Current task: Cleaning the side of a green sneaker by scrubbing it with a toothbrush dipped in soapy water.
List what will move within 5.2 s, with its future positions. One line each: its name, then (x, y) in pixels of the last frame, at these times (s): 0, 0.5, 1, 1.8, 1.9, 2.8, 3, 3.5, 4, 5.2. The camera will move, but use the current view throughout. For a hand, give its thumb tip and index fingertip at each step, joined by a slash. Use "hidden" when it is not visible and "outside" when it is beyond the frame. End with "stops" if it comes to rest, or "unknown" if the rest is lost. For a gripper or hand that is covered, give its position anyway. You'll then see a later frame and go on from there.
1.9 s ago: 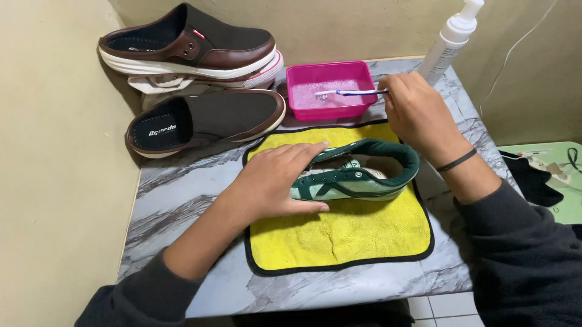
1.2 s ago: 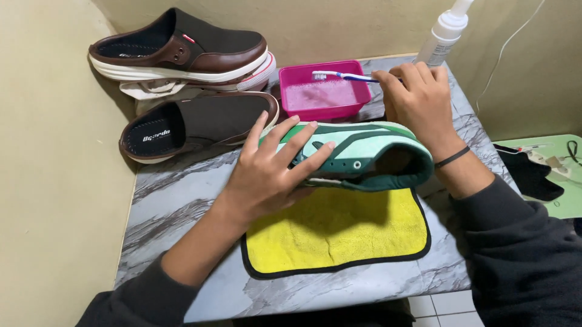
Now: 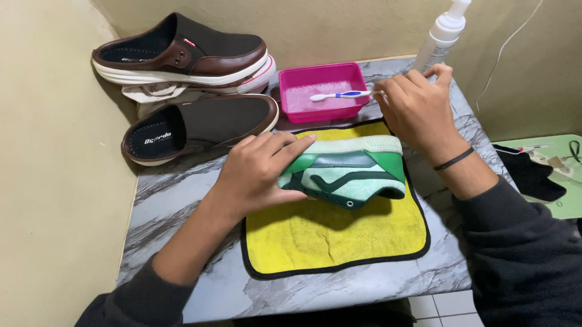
white and blue toothbrush: (356, 94) (363, 97) (374, 124) (389, 125) (372, 126) (348, 137) (354, 136) (339, 134) (330, 141) (377, 144)
left hand: (307, 198)/(315, 136) (316, 183)/(308, 126) (315, 171)/(306, 130) (316, 172)/(310, 126) (315, 172)/(311, 125) (315, 170)/(299, 121) (316, 172)/(292, 112) (317, 176)/(300, 126) (316, 177)/(295, 117) (317, 178)/(316, 131)
right hand: (379, 90)/(380, 86) (395, 108)/(379, 94) (409, 123)/(377, 117) (416, 124)/(398, 119) (398, 128)/(383, 125) (377, 140)/(365, 134) (381, 137)/(372, 131) (360, 131)/(363, 128) (352, 134)/(340, 128) (401, 146)/(385, 141)

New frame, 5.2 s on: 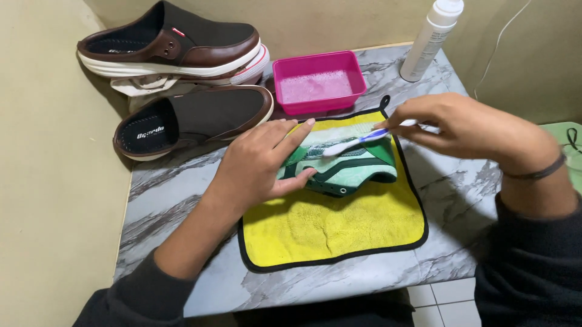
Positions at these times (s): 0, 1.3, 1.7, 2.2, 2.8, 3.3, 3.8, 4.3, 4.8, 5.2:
white and blue toothbrush: (373, 135) (382, 136) (389, 135) (372, 123) (392, 132) (373, 132) (356, 142) (381, 128) (395, 138) (398, 135)
left hand: (313, 170)/(310, 123) (313, 177)/(310, 124) (316, 186)/(310, 123) (316, 186)/(310, 122) (317, 184)/(309, 121) (323, 177)/(305, 113) (320, 170)/(300, 111) (321, 169)/(302, 114) (317, 163)/(300, 116) (319, 151)/(316, 117)
right hand: (397, 136)/(382, 132) (407, 136)/(395, 130) (414, 129)/(399, 121) (392, 119)/(395, 115) (417, 130)/(401, 122) (401, 136)/(401, 135) (388, 149)/(348, 136) (410, 140)/(374, 120) (424, 151)/(389, 132) (427, 152)/(390, 128)

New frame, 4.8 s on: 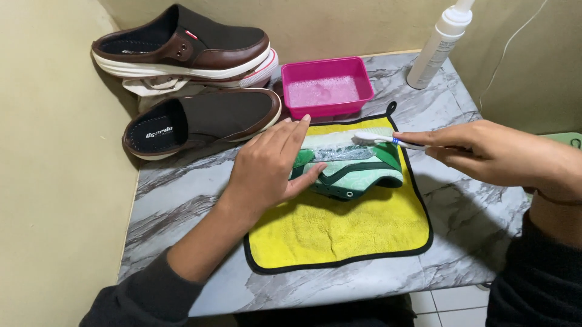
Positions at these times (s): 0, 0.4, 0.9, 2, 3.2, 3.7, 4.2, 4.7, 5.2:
white and blue toothbrush: (402, 144) (405, 140) (396, 144) (340, 146) (326, 141) (331, 138) (330, 152) (422, 129) (408, 139)
left hand: (325, 166)/(309, 119) (327, 154)/(325, 120) (328, 166)/(312, 116) (320, 187)/(289, 98) (318, 185)/(284, 99) (319, 184)/(285, 97) (319, 184)/(287, 99) (318, 182)/(291, 109) (319, 182)/(291, 110)
right hand: (431, 157)/(395, 137) (434, 158)/(397, 134) (425, 162)/(389, 137) (368, 162)/(334, 142) (360, 150)/(324, 135) (359, 140)/(325, 128) (359, 157)/(322, 143) (445, 138)/(415, 127) (429, 150)/(397, 136)

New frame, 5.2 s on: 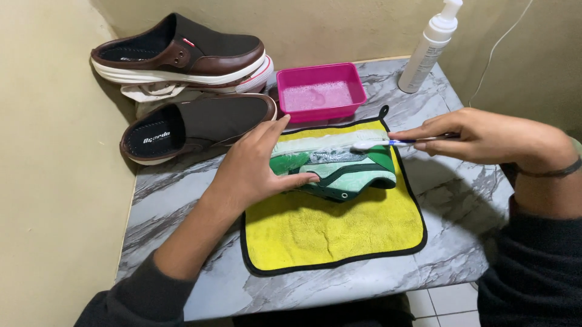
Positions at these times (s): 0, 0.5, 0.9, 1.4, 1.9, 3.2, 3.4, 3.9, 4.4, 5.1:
white and blue toothbrush: (401, 142) (410, 131) (398, 130) (354, 152) (323, 163) (336, 141) (372, 135) (390, 149) (370, 146) (344, 145)
left hand: (315, 184)/(287, 115) (315, 182)/(288, 115) (315, 182)/(288, 116) (316, 187)/(289, 112) (313, 190)/(290, 110) (309, 192)/(282, 99) (309, 187)/(297, 115) (309, 186)/(298, 125) (297, 151)/(297, 124) (287, 141)/(293, 125)
right hand: (421, 151)/(390, 139) (427, 134)/(400, 127) (415, 136)/(385, 124) (381, 154)/(345, 145) (346, 160)/(314, 156) (356, 149)/(329, 128) (392, 143)/(363, 130) (412, 154)/(379, 145) (399, 144)/(362, 140) (370, 156)/(336, 135)

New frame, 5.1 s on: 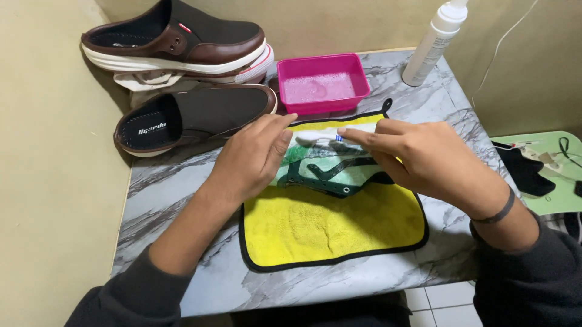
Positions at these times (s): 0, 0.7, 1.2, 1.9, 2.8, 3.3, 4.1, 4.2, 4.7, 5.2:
white and blue toothbrush: (347, 138) (366, 127) (360, 136) (357, 134) (363, 138) (366, 140) (361, 133) (359, 136) (363, 129) (358, 139)
left hand: (289, 134)/(295, 117) (290, 137)/(294, 117) (291, 138)/(295, 117) (302, 144)/(308, 101) (308, 150)/(300, 121) (309, 151)/(300, 117) (307, 151)/(301, 119) stops
right hand: (374, 150)/(339, 128) (392, 139)/(362, 118) (382, 149)/(353, 125) (381, 148)/(352, 125) (386, 150)/(356, 132) (386, 150)/(358, 133) (382, 142)/(356, 122) (379, 141)/(352, 126) (380, 139)/(352, 116) (371, 150)/(344, 127)

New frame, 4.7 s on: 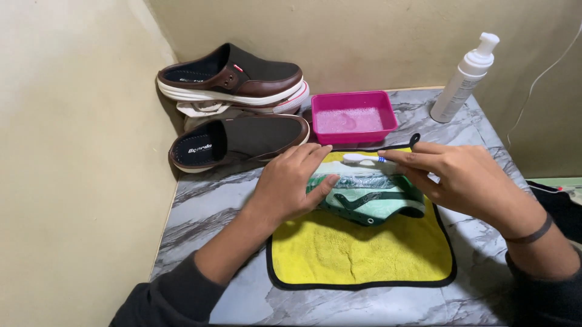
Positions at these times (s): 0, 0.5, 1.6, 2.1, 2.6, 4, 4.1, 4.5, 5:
white and blue toothbrush: (389, 160) (384, 169) (373, 171) (373, 170) (363, 169) (404, 168) (406, 172) (442, 158) (430, 155)
left hand: (335, 177)/(330, 149) (332, 177)/(331, 147) (323, 181)/(334, 141) (320, 180)/(334, 142) (305, 166)/(329, 128) (328, 178)/(339, 147) stops
right hand: (406, 171)/(380, 148) (397, 180)/(372, 157) (390, 184)/(368, 162) (387, 183)/(367, 162) (379, 179)/(358, 162) (416, 182)/(392, 165) (419, 183)/(390, 165) (459, 168)/(427, 150) (448, 165)/(417, 146)

